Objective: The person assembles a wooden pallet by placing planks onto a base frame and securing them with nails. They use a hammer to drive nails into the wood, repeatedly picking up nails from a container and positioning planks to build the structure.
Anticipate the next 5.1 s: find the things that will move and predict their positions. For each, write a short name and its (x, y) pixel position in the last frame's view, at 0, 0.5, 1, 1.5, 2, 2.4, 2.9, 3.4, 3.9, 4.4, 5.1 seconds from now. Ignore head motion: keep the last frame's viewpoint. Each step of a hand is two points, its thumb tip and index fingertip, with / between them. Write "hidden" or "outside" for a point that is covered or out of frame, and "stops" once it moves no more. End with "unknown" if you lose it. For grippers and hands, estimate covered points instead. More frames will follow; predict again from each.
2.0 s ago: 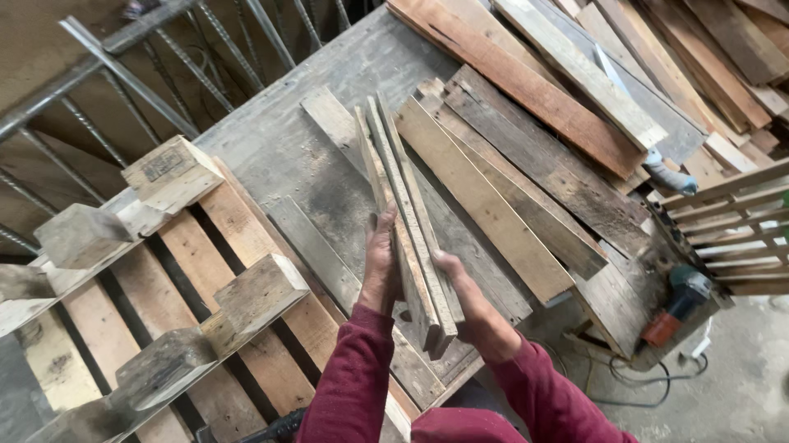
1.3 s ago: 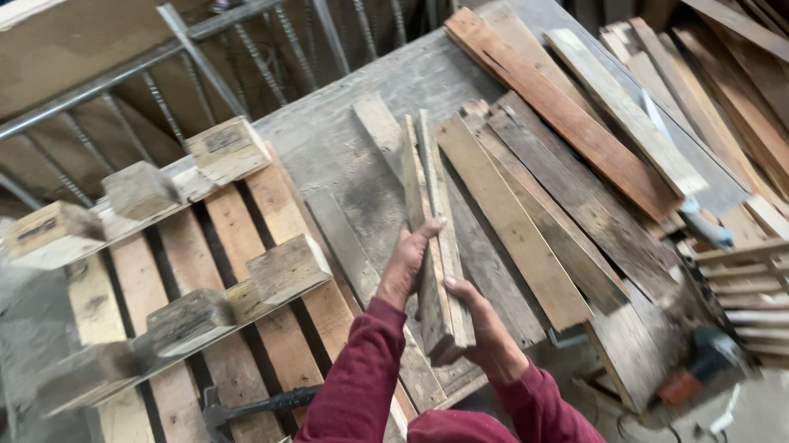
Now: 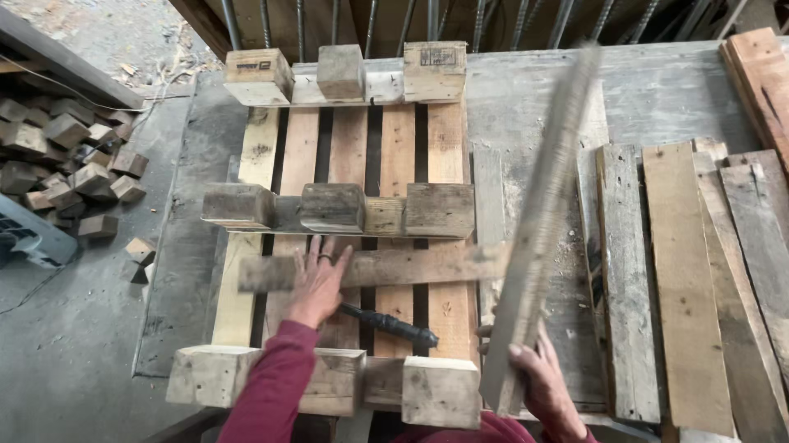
rough plank with chipped end: (534, 234) (317, 218) (307, 120) (331, 131) stops
long gray weathered plank: (547, 236) (322, 209) (408, 188) (267, 251) (270, 291) (275, 353) (296, 388) (309, 384) (318, 382) stops
left hand: (345, 299)/(347, 248) (319, 233)/(336, 223) (294, 126)/(310, 150) (211, 242)/(238, 239) (237, 304)/(253, 298) (241, 362)/(256, 374) (383, 423)/(376, 361) (412, 432)/(411, 365) (432, 426)/(435, 366) (430, 423)/(436, 368) (431, 433)/(433, 367)
right hand: (517, 353)/(513, 314) (360, 334)/(375, 291) (448, 294)/(461, 288) (369, 317)/(352, 274) (362, 352)/(350, 304) (378, 392)/(357, 346) (469, 377)/(471, 348) (495, 400)/(497, 390) stops

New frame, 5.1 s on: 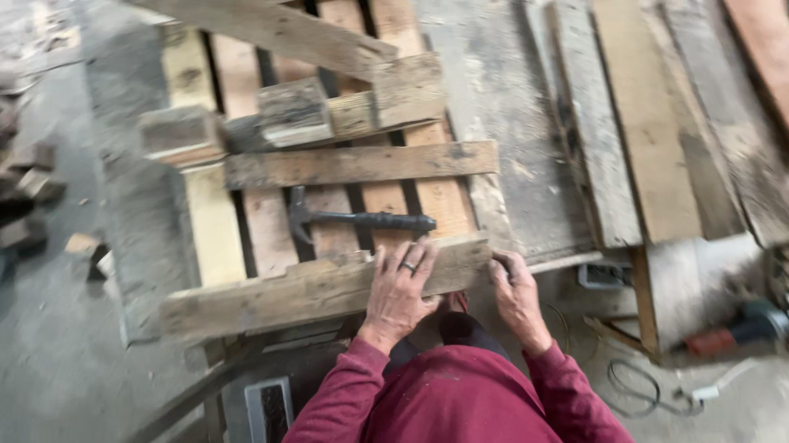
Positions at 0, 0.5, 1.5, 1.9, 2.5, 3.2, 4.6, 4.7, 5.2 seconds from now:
long gray weathered plank: (327, 292) (315, 295) (324, 286) (336, 281) (296, 277) (194, 306) (299, 269) (307, 269) (328, 262)
left hand: (443, 304)/(435, 243) (361, 292)/(354, 263) (439, 288)/(436, 235) (441, 284)/(418, 229) (186, 327)/(186, 320) (169, 330)/(157, 329) (453, 272)/(450, 220) (460, 267)/(461, 216) (455, 263)/(463, 215)
right hand: (495, 265)/(493, 251) (498, 256)/(493, 246) (487, 265)/(484, 259) (490, 266)/(493, 255) (242, 325)/(217, 298) (177, 333)/(143, 287) (474, 269)/(478, 255) (471, 269)/(471, 257) (467, 264)/(471, 247)

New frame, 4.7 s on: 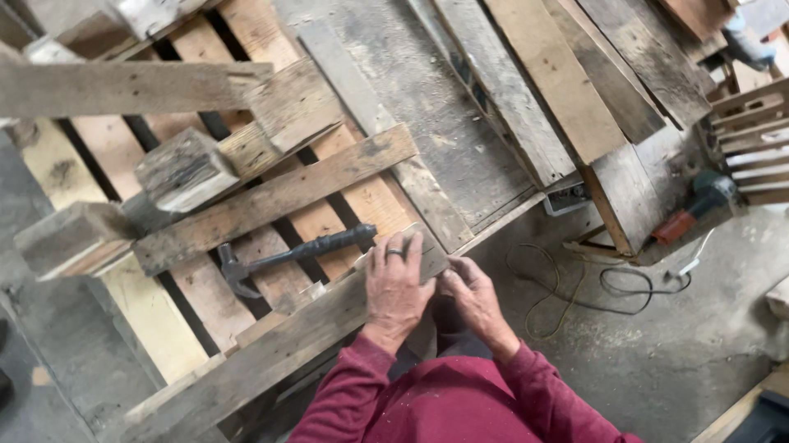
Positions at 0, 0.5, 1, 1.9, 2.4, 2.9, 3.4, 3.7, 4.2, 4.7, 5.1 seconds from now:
long gray weathered plank: (277, 354) (296, 342) (299, 334) (282, 348) (285, 344) (281, 342) (283, 339) (293, 343) (275, 361) (275, 361) hidden
left hand: (435, 281)/(417, 232) (429, 279)/(419, 230) (432, 274)/(418, 230) (424, 281)/(413, 238) (420, 289)/(409, 236) (396, 299)/(385, 258) (393, 307)/(372, 253) (383, 305)/(369, 259) (367, 422)/(368, 411) outside outside
right hand: (447, 274)/(444, 261) (442, 272)/(439, 253) (443, 271)/(438, 258) (438, 270)/(432, 260) (440, 265)/(434, 255) (448, 259)/(442, 249) (454, 254)/(450, 245) (456, 249)/(452, 241) (400, 389)/(395, 385) outside outside

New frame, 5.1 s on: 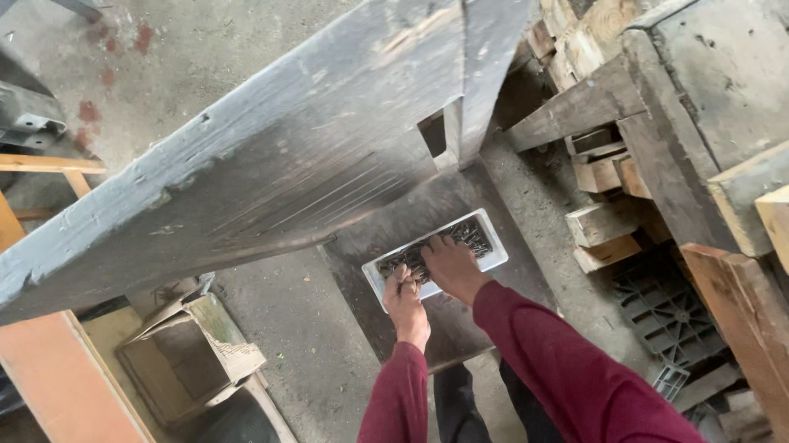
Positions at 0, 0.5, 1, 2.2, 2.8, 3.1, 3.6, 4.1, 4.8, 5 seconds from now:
handful of dark nails: hidden hidden (440, 276) (420, 267) (410, 262) (417, 269) (429, 266) (473, 305) (730, 418) outside
left hand: (410, 277)/(407, 265) (410, 277)/(408, 270) (425, 251)/(437, 253) (400, 245)/(414, 256) (389, 249)/(403, 249) (399, 248)/(409, 254) (406, 247)/(424, 248) (437, 265)/(457, 276) (745, 351)/(762, 390) outside
right hand: (436, 266)/(432, 254) (435, 282)/(433, 270) (438, 289)/(434, 266) (453, 272)/(455, 269) (461, 251)/(455, 242) (464, 255)/(463, 250) (452, 274)/(455, 267) (486, 318)/(488, 302) outside outside

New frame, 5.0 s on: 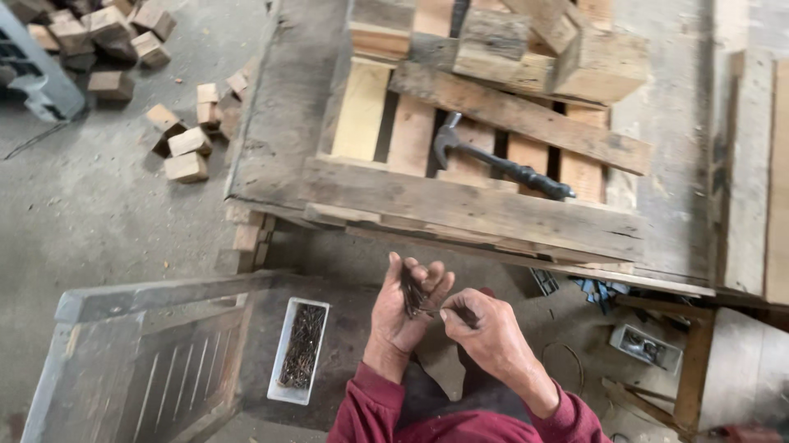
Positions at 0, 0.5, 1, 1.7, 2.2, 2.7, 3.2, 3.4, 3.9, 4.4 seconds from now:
claw hammer with black grip: (499, 162) (499, 162) (499, 162) (499, 162) (487, 186) (626, 157) (639, 348) (628, 348) (604, 331) (576, 334)
handful of dark nails: (413, 293) (506, 268) (545, 227) (499, 192) (511, 200) (509, 200) (576, 217) (593, 212) (598, 219) (615, 226)
left hand: (390, 260)/(409, 270) (477, 247)/(501, 244) (517, 208)/(542, 206) (500, 169)/(505, 174) (534, 199)/(530, 197) (521, 203)/(519, 188) (595, 224)/(584, 224) (607, 220)/(596, 215) (609, 224)/(602, 218) (626, 232)/(621, 224)
right hand: (447, 316)/(451, 311) (530, 266)/(525, 260) (572, 218)/(562, 214) (511, 181)/(505, 176) (498, 202)/(500, 183) (619, 221)/(618, 215) (616, 368)/(611, 369) (605, 371)/(597, 364) (585, 353)/(583, 357) (558, 357)/(560, 363)

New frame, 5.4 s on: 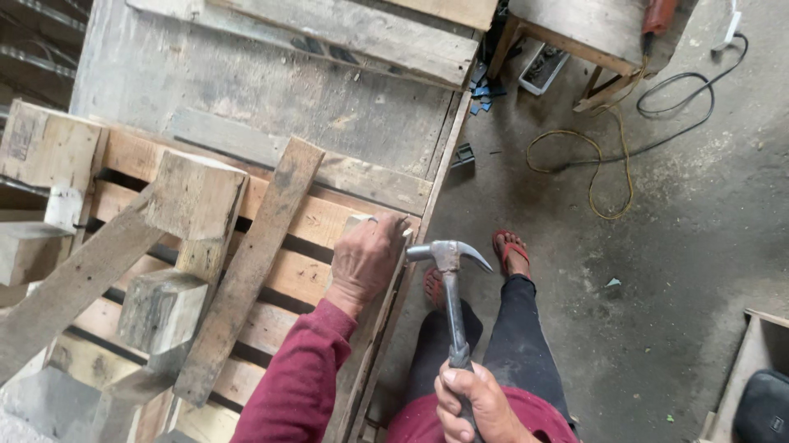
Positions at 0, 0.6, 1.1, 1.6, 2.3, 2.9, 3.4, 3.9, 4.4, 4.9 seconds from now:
claw hammer with black grip: (456, 330) (469, 324) (470, 316) (480, 319) (473, 294) (494, 305) (484, 296) (488, 291) (483, 303) (471, 297)
handful of dark nails: hidden hidden hidden (362, 300) (353, 293) (354, 291) (344, 300) (327, 308) (338, 308) (339, 341)
left hand: (404, 226)/(396, 225) (399, 226)/(395, 223) (393, 231)/(387, 227) (374, 286)/(370, 284) (373, 285)/(368, 278) (379, 288)/(375, 277) (343, 291)/(337, 281) (326, 298)/(315, 287) (333, 292)/(340, 294) (316, 329)/(317, 327)
right hand: (451, 370)/(456, 384) (460, 367)/(465, 380) (466, 365)/(468, 375) (496, 361)/(502, 355) (495, 324)/(511, 324) (502, 332)/(503, 317) (508, 316)/(517, 316) (513, 308)/(523, 311) (501, 321)/(515, 320) (488, 313)/(500, 310)

